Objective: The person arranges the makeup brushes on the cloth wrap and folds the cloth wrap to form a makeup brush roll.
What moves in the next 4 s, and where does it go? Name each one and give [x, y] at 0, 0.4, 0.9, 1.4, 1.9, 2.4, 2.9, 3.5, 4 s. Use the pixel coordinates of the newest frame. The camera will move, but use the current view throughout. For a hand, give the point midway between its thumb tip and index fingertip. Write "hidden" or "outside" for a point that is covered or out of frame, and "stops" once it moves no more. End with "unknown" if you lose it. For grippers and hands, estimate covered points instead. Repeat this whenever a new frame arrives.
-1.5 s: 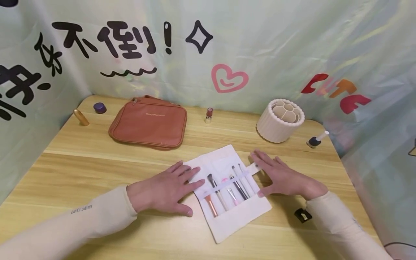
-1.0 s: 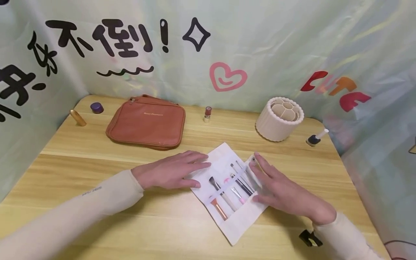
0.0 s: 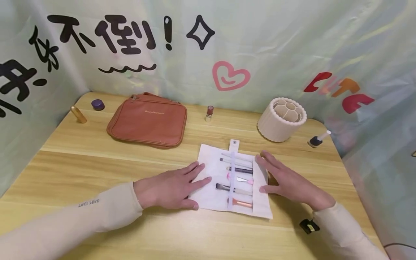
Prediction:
white cloth makeup brush wrap: [232, 181] [232, 182] [232, 181] [232, 182] [232, 178] [234, 174] [232, 174] [233, 174] [233, 169]
left hand: [207, 193] [209, 185] unknown
right hand: [261, 174] [259, 183] [262, 191] [261, 198] [268, 199] [270, 180] [266, 180] [264, 190] [265, 181]

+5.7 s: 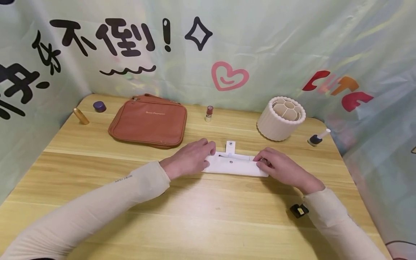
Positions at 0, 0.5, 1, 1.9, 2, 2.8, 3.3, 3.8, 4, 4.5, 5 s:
left hand: [214, 160] [210, 161] [222, 158] [237, 154] [237, 155] [236, 160] [236, 160] [236, 160] [235, 161] [233, 161] [232, 163]
right hand: [260, 164] [256, 164] [249, 165] stops

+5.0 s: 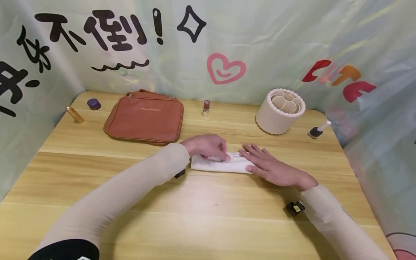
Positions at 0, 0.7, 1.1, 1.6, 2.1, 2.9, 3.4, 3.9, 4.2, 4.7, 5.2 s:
right hand: [247, 160] [247, 159] [246, 160] [246, 162] [245, 163] [245, 162] [245, 162] [246, 164] [244, 167] [240, 167] [238, 165]

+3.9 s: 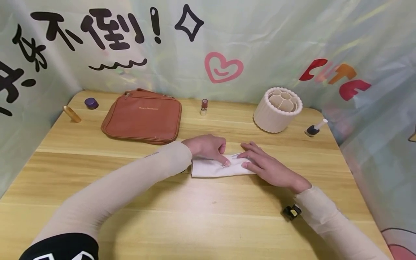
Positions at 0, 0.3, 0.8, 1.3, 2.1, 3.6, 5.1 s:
left hand: [229, 160] [228, 161] [227, 161] [225, 165] [218, 157] [224, 160] [217, 171]
right hand: [244, 163] [242, 165] [238, 166] [236, 164] [234, 155] [231, 154] [235, 154]

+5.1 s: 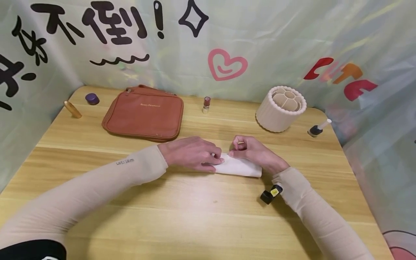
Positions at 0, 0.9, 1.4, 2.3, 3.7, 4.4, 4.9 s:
left hand: [219, 170] [221, 160] stops
right hand: [237, 153] [237, 153] [236, 154] [234, 152] [228, 161] stops

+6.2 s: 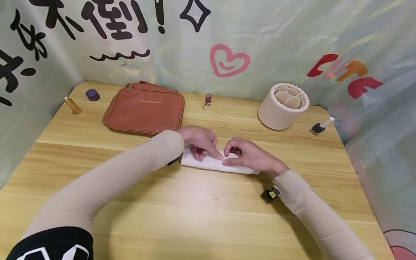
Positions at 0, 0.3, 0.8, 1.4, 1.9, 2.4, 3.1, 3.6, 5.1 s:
left hand: [219, 156] [219, 156] [220, 154] [214, 162] [204, 161] [201, 161] [219, 165] [202, 162] [193, 161]
right hand: [227, 161] [228, 161] [227, 155] [225, 159] [231, 161] [243, 162] [224, 166] [246, 170] [258, 166]

